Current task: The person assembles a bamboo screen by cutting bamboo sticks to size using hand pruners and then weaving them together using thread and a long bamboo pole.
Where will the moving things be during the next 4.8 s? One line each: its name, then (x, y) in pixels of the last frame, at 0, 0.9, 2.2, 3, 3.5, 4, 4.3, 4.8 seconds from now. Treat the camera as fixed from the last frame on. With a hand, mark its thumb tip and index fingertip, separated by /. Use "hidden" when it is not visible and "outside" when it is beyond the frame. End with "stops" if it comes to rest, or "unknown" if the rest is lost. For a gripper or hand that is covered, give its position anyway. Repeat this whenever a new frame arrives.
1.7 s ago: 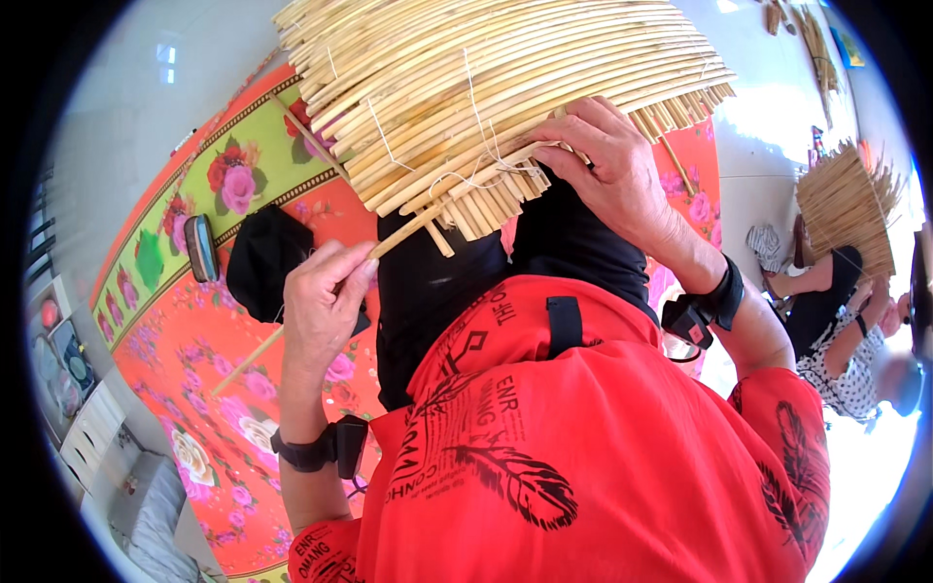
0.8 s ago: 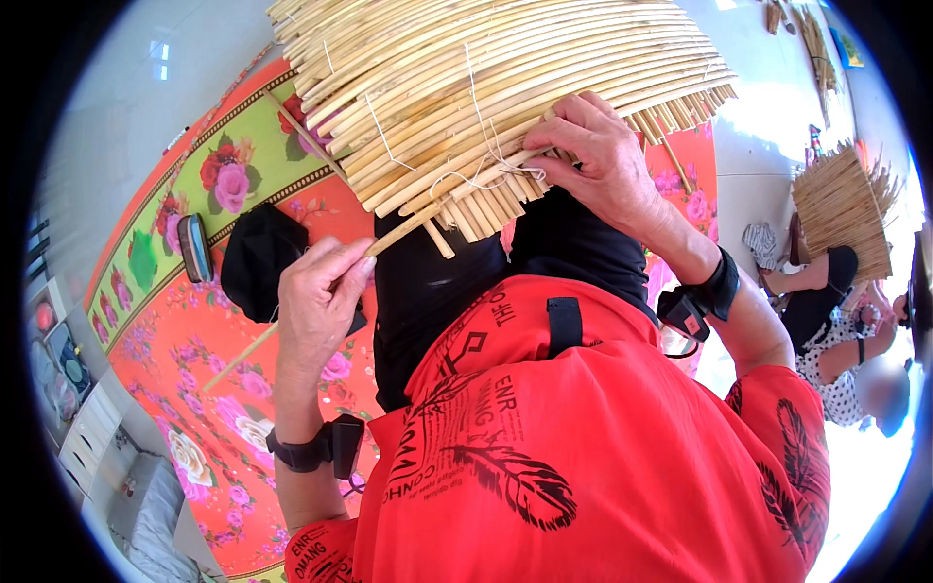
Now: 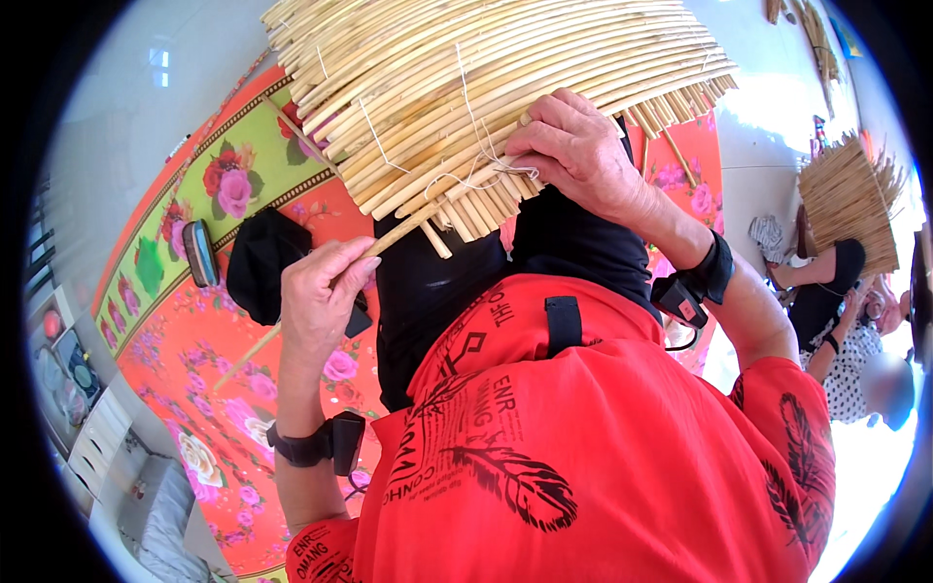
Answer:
woven bamboo screen: (475, 87) (473, 82) (477, 73) (478, 76) (478, 72) (478, 75) (479, 74) (483, 69)
long bamboo stick: (364, 255) (376, 245) (383, 240) (389, 236) (382, 238) (383, 239) (386, 237) (379, 221)
left hand: (373, 262)/(368, 244) (387, 249)/(386, 231) (391, 247)/(385, 229) (398, 245)/(391, 228) (399, 243)/(376, 224) (400, 239)/(360, 217) (440, 220)/(408, 187) (446, 188)/(428, 173)
right hand: (523, 163)/(522, 147) (514, 166)/(517, 152) (554, 106)/(552, 99) (552, 110)/(547, 107) (550, 112)/(547, 105) (554, 110)/(547, 103) (555, 108)/(546, 103) (544, 112)/(543, 105)

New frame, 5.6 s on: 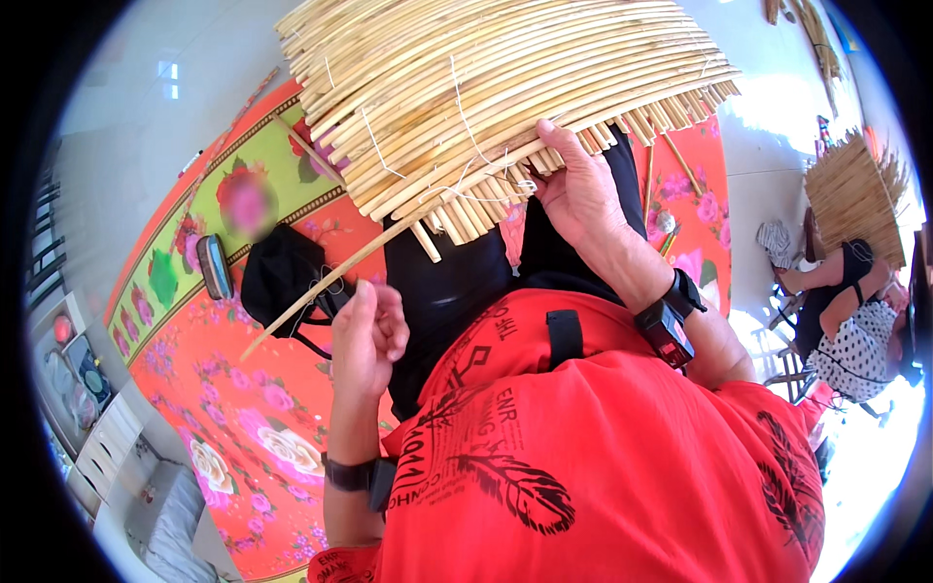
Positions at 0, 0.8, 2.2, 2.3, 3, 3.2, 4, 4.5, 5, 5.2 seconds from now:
long bamboo stick: (370, 248) (370, 252) (363, 257) (360, 259) (375, 306) (420, 313) (516, 297) (500, 299) (551, 282) (546, 272)
tiny bamboo pin: hidden hidden hidden hidden hidden (491, 258) (589, 261) (606, 229) hidden hidden
left hand: (353, 282)/(388, 294) (357, 267)/(349, 256) (373, 258)/(367, 242) (370, 260)/(364, 244) (384, 308)/(383, 291) (422, 315)/(431, 302) (529, 296)/(534, 289) (509, 301)/(515, 292) (557, 277)/(566, 281) (555, 267)/(558, 275)
right hand: (547, 125)/(540, 122) (546, 125)/(539, 121) (544, 130)/(540, 126) (544, 130)/(540, 126) (585, 160)/(552, 174) (563, 249)/(552, 249) (597, 258)/(592, 258) (632, 214)/(619, 222) (580, 257)/(569, 264) (623, 226)/(608, 228)

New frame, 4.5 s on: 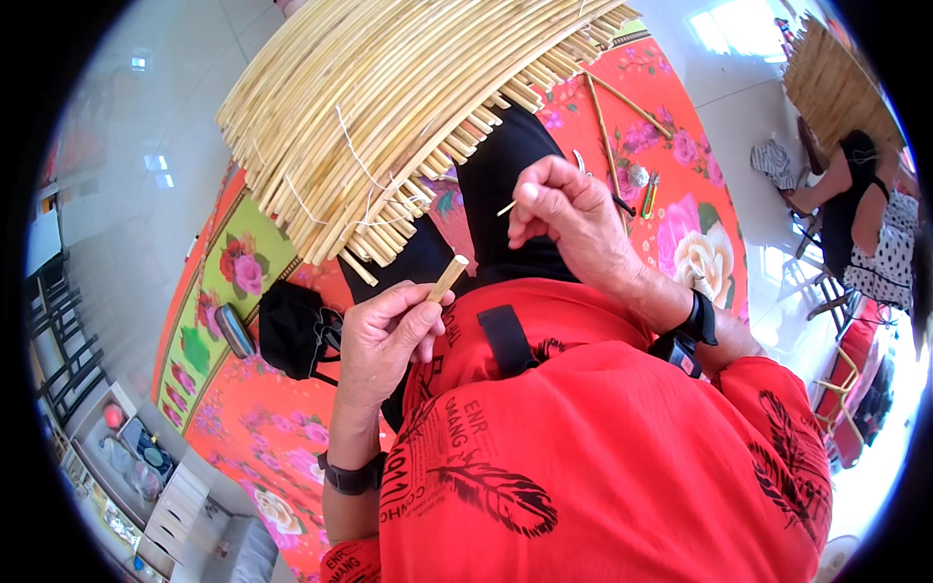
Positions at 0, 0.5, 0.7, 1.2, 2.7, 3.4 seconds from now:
long bamboo stick: (427, 305) (456, 278) (453, 269) (459, 269) (389, 305) (379, 321)
hand pruners: (609, 195) (609, 195) (609, 195) (586, 182) (544, 277) (496, 290)
left hand: (433, 305)/(444, 294) (457, 272)/(478, 272) (458, 263)/(474, 269) (464, 268)/(476, 267) (396, 293)/(410, 284) (389, 324)/(395, 305)
right hand: (529, 184)/(522, 196) (482, 245)/(477, 255) (537, 198)/(524, 205) (600, 197)/(600, 188) (586, 310)/(540, 248) (538, 366)/(499, 272)

